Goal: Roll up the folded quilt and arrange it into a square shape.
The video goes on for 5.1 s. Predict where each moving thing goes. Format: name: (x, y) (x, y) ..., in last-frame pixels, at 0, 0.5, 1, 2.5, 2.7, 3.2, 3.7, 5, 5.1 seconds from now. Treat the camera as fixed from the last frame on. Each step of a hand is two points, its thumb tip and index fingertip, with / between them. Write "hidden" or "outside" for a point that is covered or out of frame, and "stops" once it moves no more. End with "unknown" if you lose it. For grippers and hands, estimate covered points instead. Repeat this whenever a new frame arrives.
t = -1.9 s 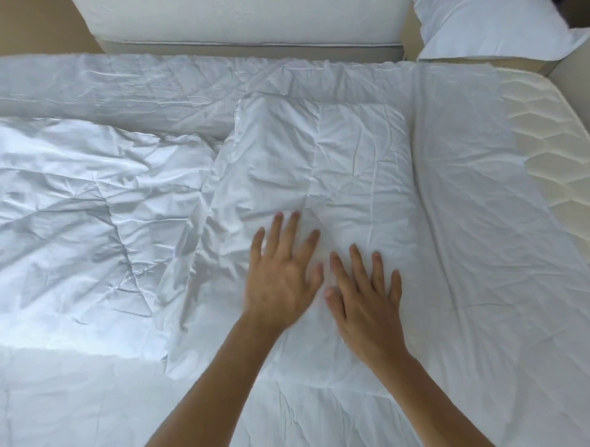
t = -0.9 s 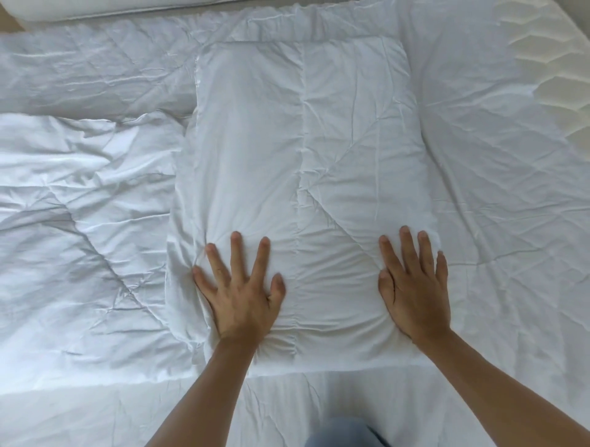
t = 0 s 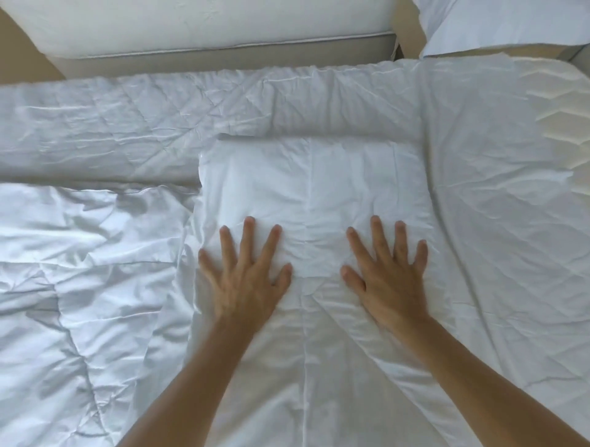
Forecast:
white quilt: (207, 304) (240, 291) (200, 318) (212, 314) (198, 332) (164, 387) (184, 224) stops
left hand: (288, 265)/(275, 228) (286, 197)/(266, 175) (278, 376)/(259, 333) (277, 345)/(258, 309) (282, 359)/(260, 317) outside/(241, 424) unknown
right hand: (346, 268)/(354, 233) (338, 198)/(346, 177) (370, 386)/(380, 347) (369, 354)/(375, 319) (367, 365)/(375, 325) outside/(393, 394) unknown

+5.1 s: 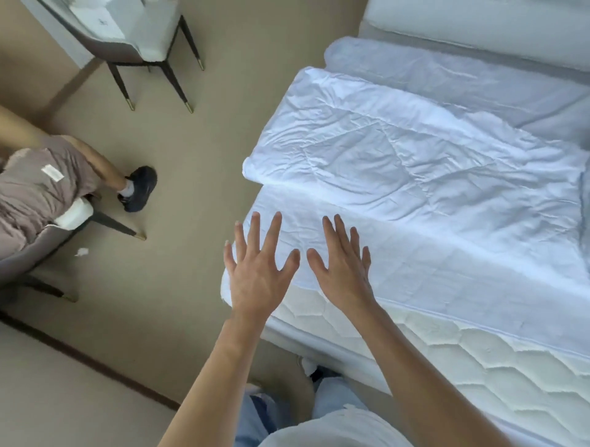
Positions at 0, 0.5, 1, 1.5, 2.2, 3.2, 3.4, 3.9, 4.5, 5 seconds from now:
white quilt: (442, 166) (442, 166) (442, 166) (442, 166) (442, 166) (419, 222) (407, 241) (381, 226) (354, 227) (344, 233)
left hand: (296, 250)/(275, 214) (202, 189)/(200, 152) (197, 116)/(204, 89) (238, 44)/(253, 27) (324, 23)/(341, 27) (331, 72)/(330, 74) (375, 84)/(369, 91) (381, 84)/(392, 89) (319, 95)/(314, 104) (319, 98)/(314, 106)
right hand: (312, 248)/(327, 216) (215, 196)/(247, 179) (208, 131)/(237, 130) (244, 65)/(269, 73) (311, 46)/(323, 68) (330, 69)/(328, 83) (336, 72)/(329, 90) (324, 75)/(312, 89) (317, 89)/(297, 102) (311, 90)/(298, 108)

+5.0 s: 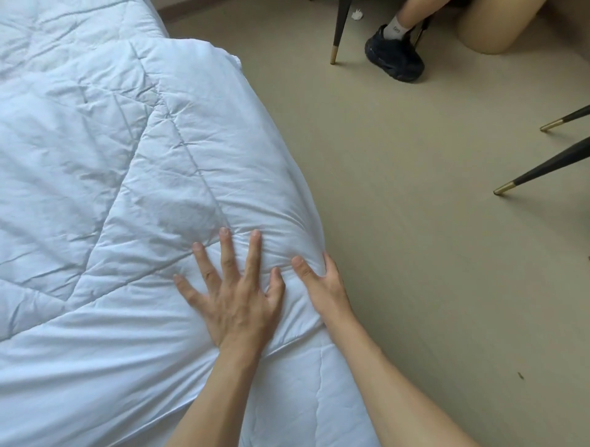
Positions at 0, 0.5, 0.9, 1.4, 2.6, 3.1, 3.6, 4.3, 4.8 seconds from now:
white quilt: (138, 221) (150, 217) (146, 226) outside outside outside outside outside outside
left hand: (272, 271)/(251, 233) (273, 266)/(250, 231) (344, 244)/(310, 202) unknown
right hand: (292, 255)/(318, 250) (334, 259)/(317, 266) (343, 249)/(326, 242) unknown

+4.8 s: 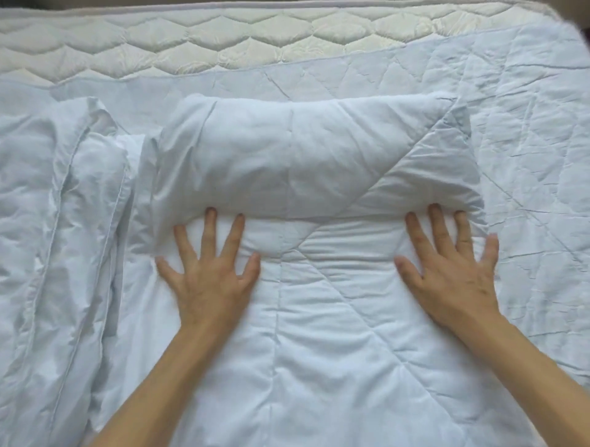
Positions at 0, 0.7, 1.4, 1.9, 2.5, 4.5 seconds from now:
white quilt: (267, 272) (274, 260) (268, 257) (252, 288) (256, 315) outside
left hand: (255, 254)/(236, 219) (291, 177)/(273, 140) (287, 294)/(278, 249) (225, 412)/(213, 358) outside/(368, 382) outside
right hand: (403, 254)/(415, 213) (375, 165)/(392, 131) (334, 278)/(345, 238) (421, 399)/(425, 352) outside/(525, 424) outside

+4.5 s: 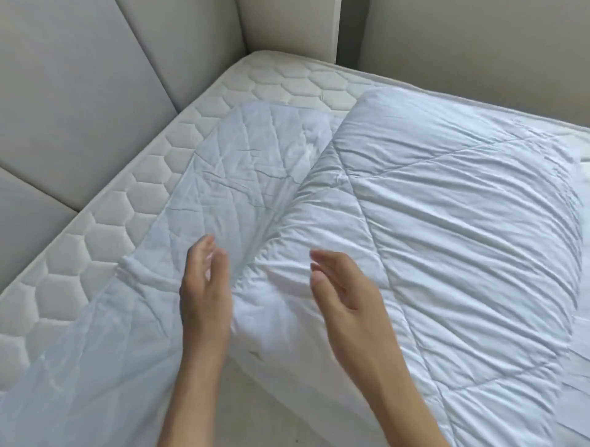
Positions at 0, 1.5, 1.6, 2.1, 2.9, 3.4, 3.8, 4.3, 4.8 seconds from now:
white quilt: (424, 267) (410, 264) (410, 264) (407, 264) (405, 254) (422, 235) (408, 234) (414, 242) (414, 250)
left hand: (224, 245)/(226, 231) (347, 314)/(347, 273) (345, 313)/(346, 273) (344, 313)/(342, 279) (393, 237)/(396, 204) (435, 158)/(433, 129) (412, 167)/(401, 153) (401, 232)/(400, 199) (349, 213)/(318, 186)
right hand: (313, 272)/(307, 254) (410, 352)/(436, 324) (410, 349)/(436, 322) (411, 351)/(434, 325) (420, 255)/(441, 230) (481, 171)/(506, 143) (452, 185)/(465, 172) (432, 240)/(453, 217) (492, 269)/(559, 281)

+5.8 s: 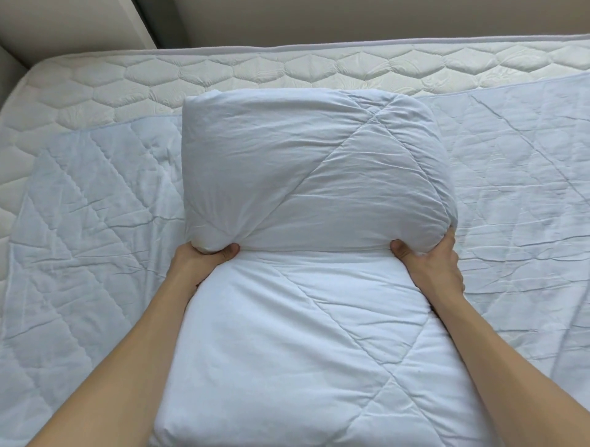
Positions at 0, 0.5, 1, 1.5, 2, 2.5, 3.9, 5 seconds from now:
white quilt: (318, 267) (326, 269) (215, 266) (8, 279) outside (10, 286) (14, 274) (14, 274)
left hand: (240, 243)/(212, 245) (228, 244)/(211, 238) outside outside outside outside unknown
right hand: (388, 239)/(450, 221) (412, 252)/(430, 265) (304, 244)/(326, 273) (10, 280)/(78, 287) outside outside unknown

